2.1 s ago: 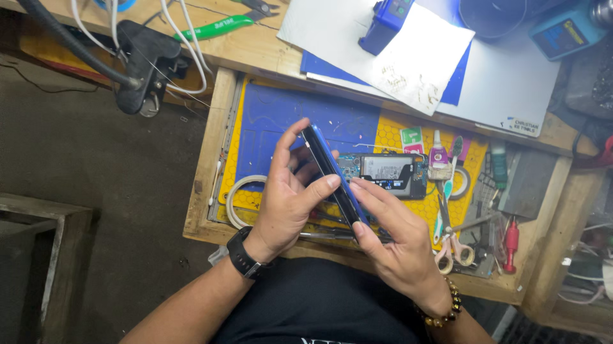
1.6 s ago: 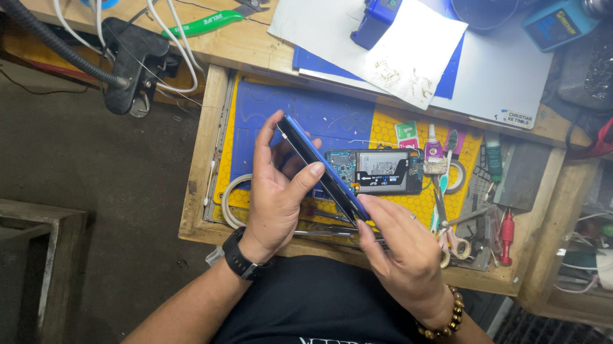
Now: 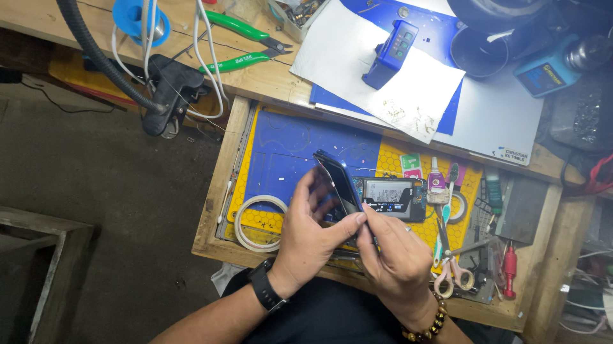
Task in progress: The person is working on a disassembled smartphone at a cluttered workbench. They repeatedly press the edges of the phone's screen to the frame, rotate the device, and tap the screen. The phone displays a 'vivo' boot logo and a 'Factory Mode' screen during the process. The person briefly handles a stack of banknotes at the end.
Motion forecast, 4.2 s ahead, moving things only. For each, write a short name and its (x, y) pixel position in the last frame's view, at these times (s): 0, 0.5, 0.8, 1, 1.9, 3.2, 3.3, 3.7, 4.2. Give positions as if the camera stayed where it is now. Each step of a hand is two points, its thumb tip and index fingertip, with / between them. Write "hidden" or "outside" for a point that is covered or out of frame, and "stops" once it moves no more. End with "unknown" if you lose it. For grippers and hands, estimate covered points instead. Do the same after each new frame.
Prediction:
blue smartphone with loose black screen: (343, 194) (348, 199) (350, 198) (354, 196) (371, 212) (361, 195) (362, 194) (360, 195) (360, 203)
left hand: (361, 217)/(324, 163) (367, 227)/(339, 166) (369, 229)/(336, 162) (374, 234)/(336, 163) (368, 239)/(352, 182) (372, 231)/(344, 173) (373, 229)/(342, 170) (374, 229)/(343, 170) (368, 235)/(342, 175)
right hand: (364, 224)/(366, 204) (364, 238)/(369, 208) (365, 217)/(382, 191) (358, 203)/(383, 185) (392, 189)/(392, 175) (404, 195)/(400, 179) (399, 191)/(403, 181) (395, 181)/(395, 180) (386, 188)/(388, 183)

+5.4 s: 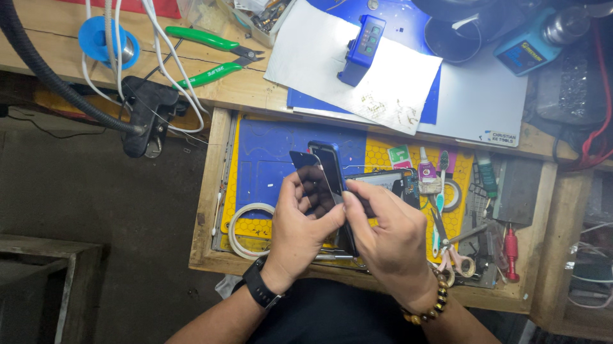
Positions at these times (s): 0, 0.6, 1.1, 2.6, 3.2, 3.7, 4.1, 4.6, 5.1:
left hand: (344, 206)/(320, 172) (341, 204)/(318, 172) (334, 197)/(311, 171) (345, 207)/(310, 168) (349, 211)/(313, 169) (350, 215)/(314, 170) stops
right hand: (347, 197)/(351, 182) (348, 214)/(350, 204) (353, 227)/(357, 211) (353, 229)/(348, 198) (350, 228)/(346, 191) (351, 233)/(346, 188) stops

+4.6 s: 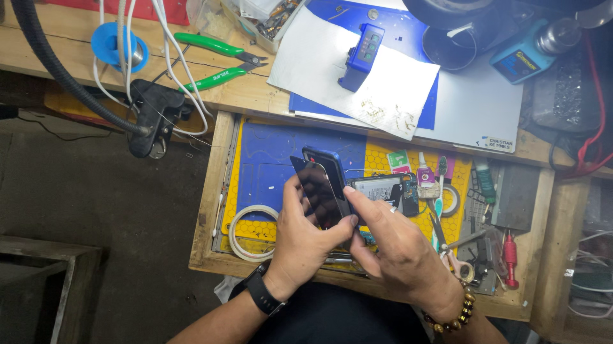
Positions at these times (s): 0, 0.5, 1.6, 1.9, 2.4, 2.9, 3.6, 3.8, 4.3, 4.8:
right hand: (354, 240)/(350, 188) (353, 239)/(349, 187) (351, 202)/(356, 187) (346, 198)/(356, 189) (347, 198)/(353, 186) (348, 199)/(357, 187) (349, 201)/(358, 187) (349, 203)/(357, 189) (352, 210)/(360, 199) (353, 211)/(358, 200)

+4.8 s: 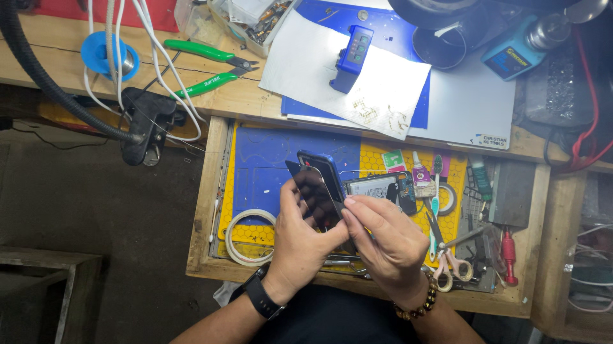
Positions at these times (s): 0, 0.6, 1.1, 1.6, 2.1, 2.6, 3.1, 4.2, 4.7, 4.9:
blue smartphone with loose black screen: (320, 195) (323, 195) (320, 192) (319, 192) (321, 189) (327, 196) (332, 192) stops
left hand: (350, 219)/(314, 175) (352, 221)/(317, 177) (346, 215)/(313, 173) (345, 215)/(313, 173) (347, 213)/(315, 171) (351, 213)/(318, 173) (356, 211)/(322, 170) stops
right hand: (347, 212)/(351, 200) (349, 207)/(351, 191) (353, 216)/(354, 203) (353, 217)/(352, 203) (355, 233)/(360, 205) (356, 234)/(358, 206) (359, 231)/(362, 206) stops

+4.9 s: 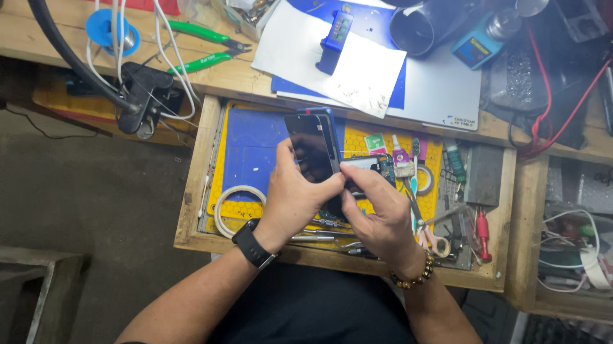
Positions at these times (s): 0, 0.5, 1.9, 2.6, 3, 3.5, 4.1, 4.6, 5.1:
left hand: (341, 175)/(311, 141) (338, 171)/(307, 138) (335, 168)/(305, 135) (333, 168)/(309, 140) (330, 163)/(312, 138) (325, 163)/(314, 143) (330, 169)/(314, 138) (343, 177)/(313, 138) (348, 181)/(319, 140)
right hand: (344, 192)/(346, 165) (342, 188)/(342, 160) (348, 214)/(351, 193) (349, 213)/(349, 197) (344, 213)/(345, 196) (343, 212)/(346, 196) (351, 218)/(352, 194) (346, 187)/(347, 174) (354, 182)/(352, 160)

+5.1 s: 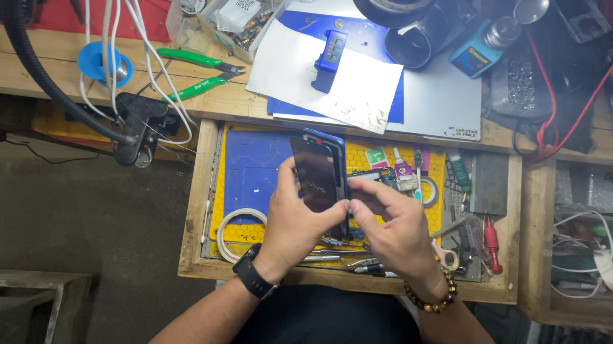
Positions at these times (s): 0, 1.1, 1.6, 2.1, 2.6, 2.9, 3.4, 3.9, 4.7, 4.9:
blue smartphone with loose black screen: (321, 179) (351, 198) (347, 202) (332, 204) (321, 207) (316, 210) (302, 201) (298, 204) (294, 202) (293, 200)
left hand: (347, 202)/(317, 160) (331, 215)/(344, 169) (326, 221)/(341, 165) (290, 229)/(253, 198) (323, 212)/(282, 173) (318, 212)/(277, 173) (323, 213)/(272, 169) (324, 213)/(272, 166) (329, 215)/(278, 169) (330, 215)/(278, 167)
right hand: (353, 201)/(350, 178) (355, 210)/(352, 193) (357, 210)/(352, 195) (356, 217)/(355, 206) (337, 239)/(338, 220) (338, 255)/(340, 228) (331, 220)/(331, 206) (322, 210)/(322, 197) (306, 204)/(309, 198) (304, 203)/(306, 194)

